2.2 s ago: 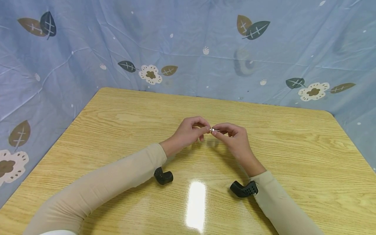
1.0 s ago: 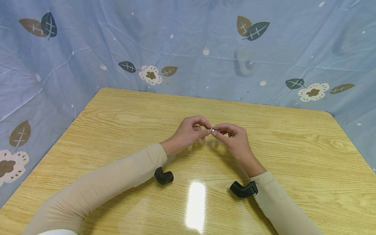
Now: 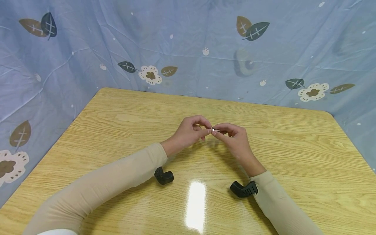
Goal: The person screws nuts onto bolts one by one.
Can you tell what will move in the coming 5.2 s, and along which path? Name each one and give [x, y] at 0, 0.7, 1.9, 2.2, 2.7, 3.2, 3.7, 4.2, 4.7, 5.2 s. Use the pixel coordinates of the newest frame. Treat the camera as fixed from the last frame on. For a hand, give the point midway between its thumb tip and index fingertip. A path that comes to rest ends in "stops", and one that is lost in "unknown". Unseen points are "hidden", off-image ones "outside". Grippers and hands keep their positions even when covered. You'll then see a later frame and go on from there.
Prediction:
thin silver bolt: [213, 130] [213, 130] [214, 129] [214, 129] [214, 129] [214, 129] [213, 129] [208, 129] [207, 129] [204, 133]
small silver nut: [211, 129] [212, 129] [212, 129] [212, 129] [212, 129] [212, 129] [210, 128] [204, 128] [204, 129] [201, 132]
left hand: [212, 129] [213, 128] [213, 129] [214, 129] [214, 128] [213, 129] [211, 129] [205, 128] [205, 129] [201, 132]

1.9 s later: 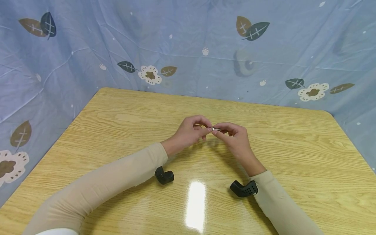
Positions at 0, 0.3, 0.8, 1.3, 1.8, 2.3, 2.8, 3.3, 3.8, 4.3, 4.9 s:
thin silver bolt: [213, 129] [214, 129] [214, 129] [214, 129] [213, 129] [208, 129] [207, 129] [204, 133] [201, 136] stops
small silver nut: [211, 129] [212, 129] [212, 129] [212, 129] [210, 128] [204, 128] [204, 129] [200, 132] [197, 136] stops
left hand: [213, 129] [213, 129] [213, 128] [213, 129] [211, 129] [205, 128] [204, 129] [201, 132] [198, 137] stops
right hand: [214, 129] [214, 130] [215, 129] [214, 130] [215, 129] [215, 129] [212, 130] [208, 133] [205, 137] stops

